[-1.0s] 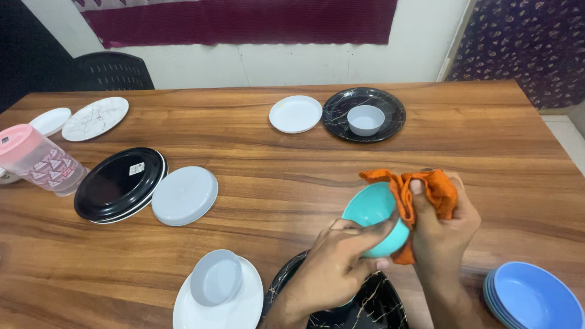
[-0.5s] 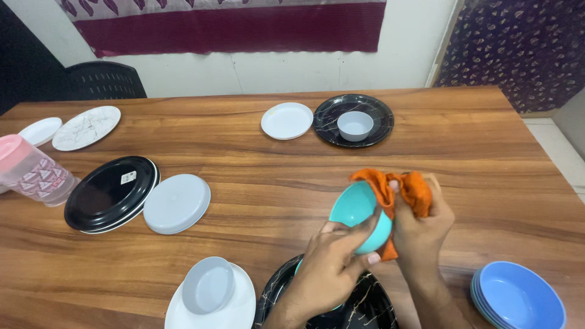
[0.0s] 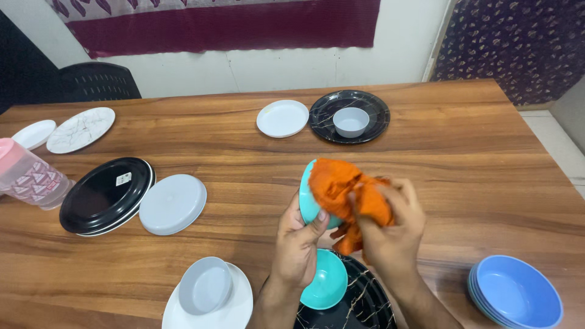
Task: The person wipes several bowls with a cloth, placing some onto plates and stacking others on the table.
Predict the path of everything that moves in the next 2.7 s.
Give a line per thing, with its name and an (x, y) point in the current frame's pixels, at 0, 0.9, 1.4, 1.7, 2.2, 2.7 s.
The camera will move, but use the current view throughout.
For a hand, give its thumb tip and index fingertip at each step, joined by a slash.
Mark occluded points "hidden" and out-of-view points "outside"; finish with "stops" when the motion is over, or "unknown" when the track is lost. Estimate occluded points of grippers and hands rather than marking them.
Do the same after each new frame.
teal bowl: (322, 194) (306, 183) (340, 185) (296, 141) (277, 119) (279, 123)
orange cloth: (350, 198) (373, 209) (385, 196) (324, 154) (303, 127) (312, 131)
left hand: (324, 210)/(325, 179) (310, 205)/(309, 179) (355, 228)/(364, 197) (291, 168)/(306, 157) (272, 131)/(279, 129) (273, 138)/(280, 137)
right hand: (350, 202)/(358, 188) (383, 186)/(380, 174) (394, 180)/(396, 169) (319, 140)/(323, 132) (299, 114)/(303, 109) (307, 118)/(311, 114)

